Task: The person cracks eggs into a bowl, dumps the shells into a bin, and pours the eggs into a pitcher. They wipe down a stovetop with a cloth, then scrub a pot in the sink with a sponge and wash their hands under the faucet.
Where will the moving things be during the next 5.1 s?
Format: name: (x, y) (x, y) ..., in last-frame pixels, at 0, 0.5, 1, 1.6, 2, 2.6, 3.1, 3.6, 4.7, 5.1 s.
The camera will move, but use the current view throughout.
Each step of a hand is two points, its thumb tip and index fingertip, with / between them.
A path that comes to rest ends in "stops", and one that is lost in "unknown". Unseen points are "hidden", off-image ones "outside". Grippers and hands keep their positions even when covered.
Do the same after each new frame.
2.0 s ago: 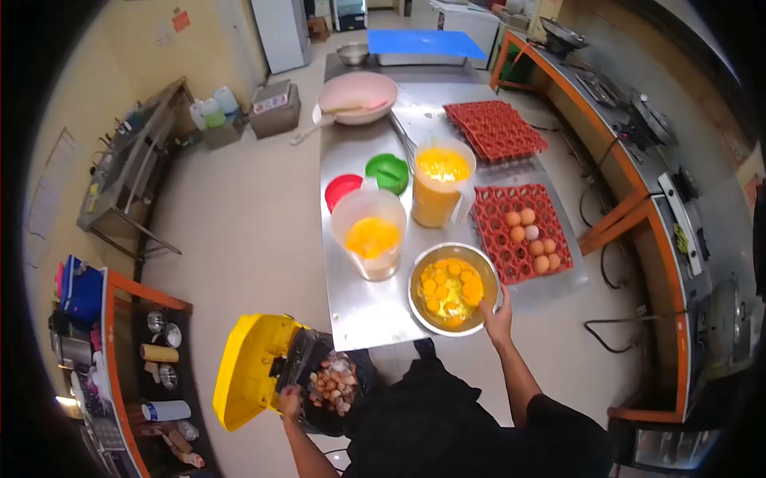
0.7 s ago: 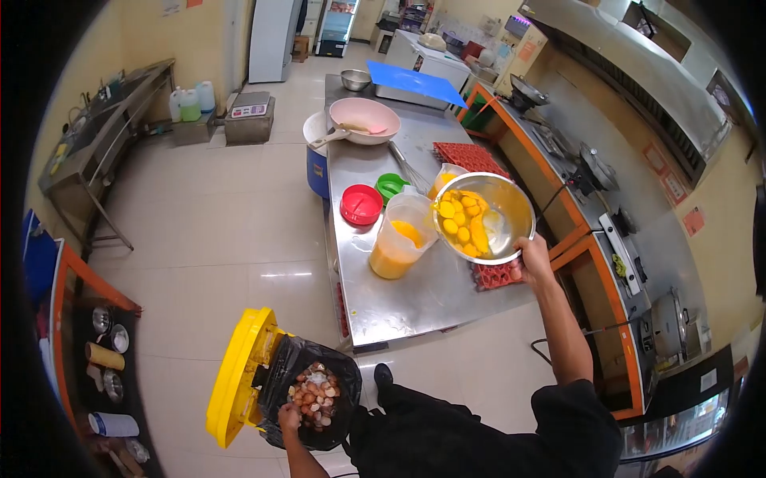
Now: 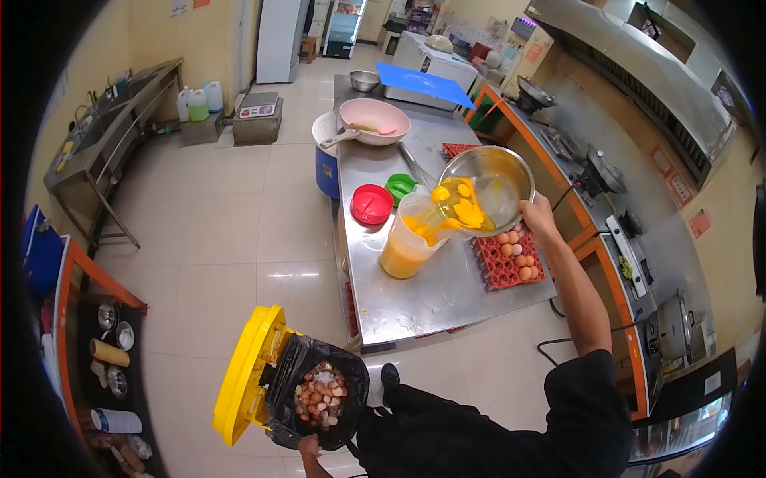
stainless steel mixing bowl: (485, 191) (464, 179) (466, 188) (457, 294) stops
brown egg: (524, 274) (524, 274) (524, 274) (524, 274) (524, 274) (539, 277) (547, 308) (546, 300) (478, 271) (474, 280)
brown egg: (521, 261) (521, 261) (521, 261) (521, 261) (521, 261) (521, 261) (527, 255) (534, 248) (465, 285) (470, 282)
left hand: (316, 436)/(316, 436) (316, 414)/(315, 421) (324, 430)/(326, 432) (358, 377)/(351, 377) (437, 306)/(427, 302) (536, 254)/(541, 247) (531, 261)/(527, 254) (541, 255)/(541, 242) (469, 273)/(466, 269) (482, 283)/(471, 276)
right hand: (523, 208)/(515, 194) (502, 193)/(510, 159) (496, 223)/(510, 199) (490, 305)/(485, 303) (540, 265)/(541, 264) (549, 274)/(553, 265) (556, 302)/(556, 301) (557, 295)/(555, 293) (491, 268)/(485, 256) (488, 282)/(476, 274)

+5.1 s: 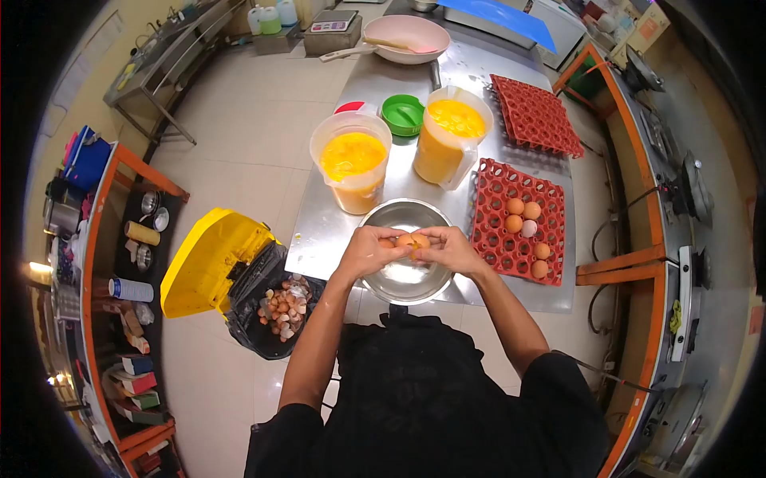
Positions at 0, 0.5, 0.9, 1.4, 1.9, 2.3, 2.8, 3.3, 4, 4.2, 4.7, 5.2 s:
brown egg: (418, 243) (392, 241) hidden hidden hidden hidden hidden hidden hidden hidden hidden hidden
brown egg: (403, 243) (381, 261) (277, 294) (284, 287) (408, 243) (402, 238) hidden hidden hidden (493, 248) hidden hidden
brown egg: (540, 269) (540, 269) (540, 266) (546, 269) (420, 236) (442, 231) (414, 233) (414, 229) (339, 251) hidden hidden hidden
left hand: (407, 250)/(403, 235) (386, 238)/(399, 231) (290, 295)/(277, 283) (270, 274)/(284, 271) (403, 216)/(424, 219) (402, 231)/(410, 221) (416, 240)/(414, 218) (405, 240)/(418, 232) (339, 257)/(348, 239) (278, 289)/(267, 282) (259, 263)/(247, 260) (314, 245)/(312, 238)
right hand: (417, 253)/(411, 236) (404, 257)/(404, 220) (541, 259)/(557, 256) (558, 262)/(545, 252) (422, 250)/(430, 221) (434, 238)/(438, 219) (418, 240)/(412, 227) (428, 238)/(416, 224) (423, 242)/(426, 219) (500, 230)/(491, 233) (541, 253)/(552, 250) (547, 236)/(554, 230)

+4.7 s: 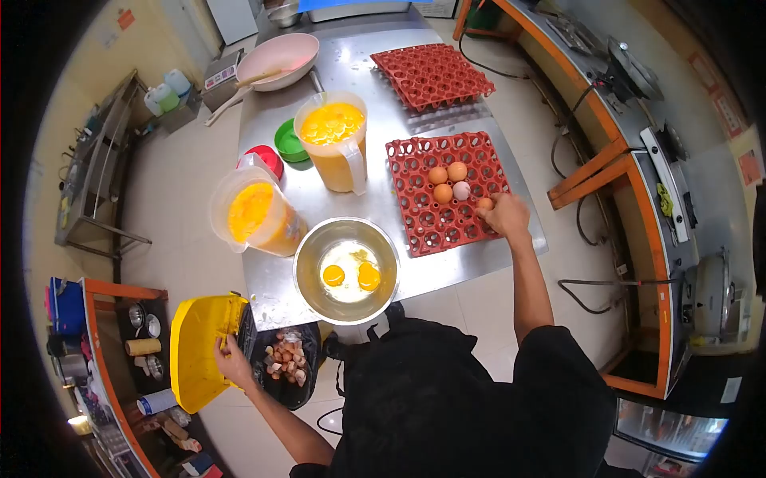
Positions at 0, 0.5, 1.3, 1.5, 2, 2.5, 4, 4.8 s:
brown egg: hidden hidden hidden hidden (379, 241) (347, 252) hidden hidden
brown egg: (438, 176) (438, 176) (387, 195) (342, 257) (330, 263) (332, 266) (357, 216) hidden
left hand: (230, 338)/(221, 338) (257, 306)/(254, 300) (324, 258)/(341, 245) (321, 245)/(345, 236) (307, 254)/(328, 243) (315, 253)/(332, 246) (378, 232)/(376, 210) unknown
right hand: (482, 211)/(494, 201) (477, 193)/(483, 182) (388, 207)/(387, 188) (343, 279)/(341, 248) (367, 254)/(378, 222) (346, 263)/(345, 239) (434, 232)/(417, 245) unknown

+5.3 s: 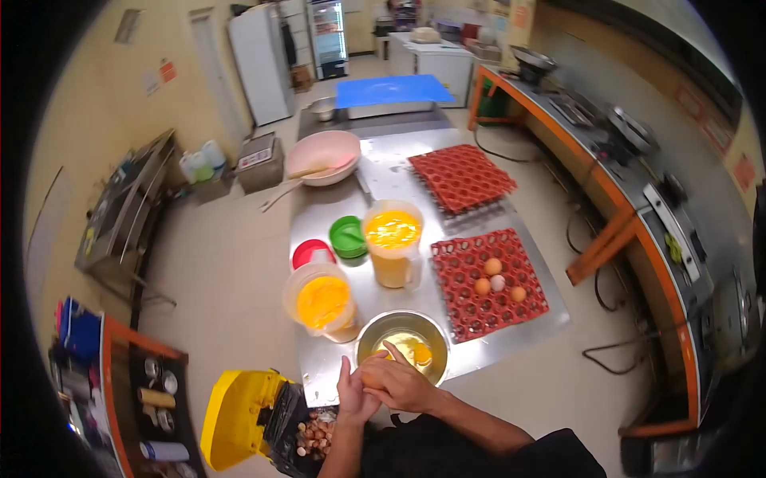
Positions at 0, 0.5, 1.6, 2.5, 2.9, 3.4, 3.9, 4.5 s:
stainless steel mixing bowl: (403, 347) (410, 351) (374, 239) (330, 256) (411, 356) (402, 353) stops
brown egg: hidden (274, 424) hidden hidden (289, 460) (391, 373) (386, 347) (399, 354)
left hand: (348, 358)/(378, 354) (261, 412)/(271, 415) (296, 458)/(300, 464) (306, 467)/(310, 472) (282, 453)/(291, 451) (370, 369)/(388, 360) (362, 386)/(349, 381) (383, 368)/(366, 358)
right hand: (370, 393)/(367, 367) (431, 371)/(441, 369) (395, 285)/(399, 257) (356, 313)/(364, 285) (414, 399)/(421, 387) (430, 376)/(442, 351) (395, 356)/(386, 343) (406, 362)/(395, 343)

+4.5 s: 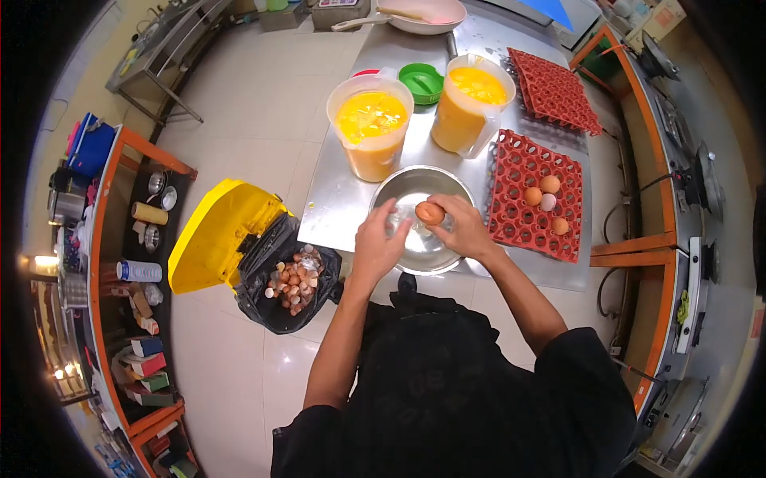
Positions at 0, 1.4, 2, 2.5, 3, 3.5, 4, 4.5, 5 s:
stainless steel mixing bowl: (423, 220) (423, 220) (423, 220) (423, 220) (423, 221) (437, 228) (497, 111) (394, 40) (436, 69)
brown egg: (430, 213) (423, 200) (285, 283) hidden hidden hidden hidden hidden hidden
left hand: (405, 221)/(392, 202) (388, 201)/(400, 193) (278, 268)/(281, 267) (306, 244)/(307, 231) (270, 263)/(278, 275) (269, 308)/(260, 308) (250, 314)/(250, 315) (262, 319)/(264, 320) (269, 302)/(271, 309)
right hand: (433, 226)/(432, 198) (429, 216)/(435, 196) (453, 215)/(454, 215) (418, 216)/(416, 212) (469, 223)/(482, 211) (469, 258)/(467, 250) (528, 171)/(534, 148) (425, 88)/(441, 13) (440, 143)/(477, 103)

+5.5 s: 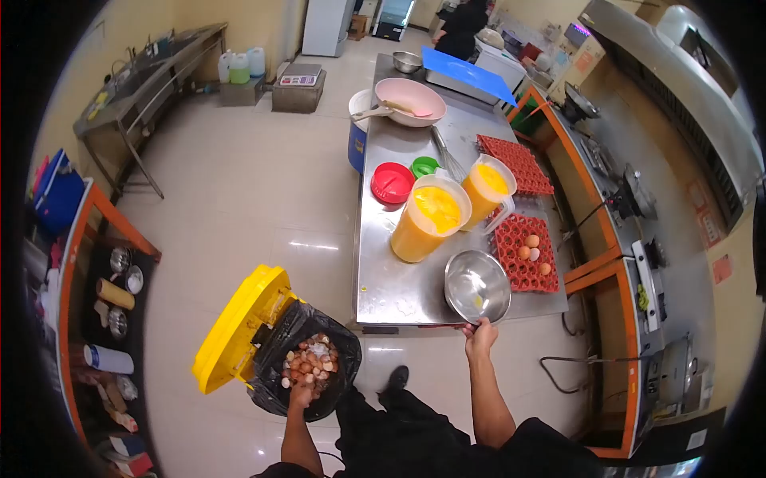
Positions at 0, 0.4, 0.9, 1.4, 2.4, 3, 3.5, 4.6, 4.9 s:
yellow-green cloth: (642, 298) (642, 298) (642, 298) (642, 298) (642, 298) (671, 287) (653, 280) (659, 286) (652, 277)
left hand: (312, 382)/(313, 386) (341, 396)/(334, 400) (496, 366)/(489, 364) (613, 328)/(608, 330) (648, 307)/(650, 302) (655, 268)/(656, 264) (652, 279)/(653, 272) stops
right hand: (480, 317)/(481, 313) (504, 338)/(490, 335) (563, 417)/(556, 416) (569, 431)/(565, 432) (652, 333)/(652, 333) (673, 284)/(674, 285) (657, 280)/(658, 278) (661, 283)/(662, 285) (656, 278)/(658, 276)

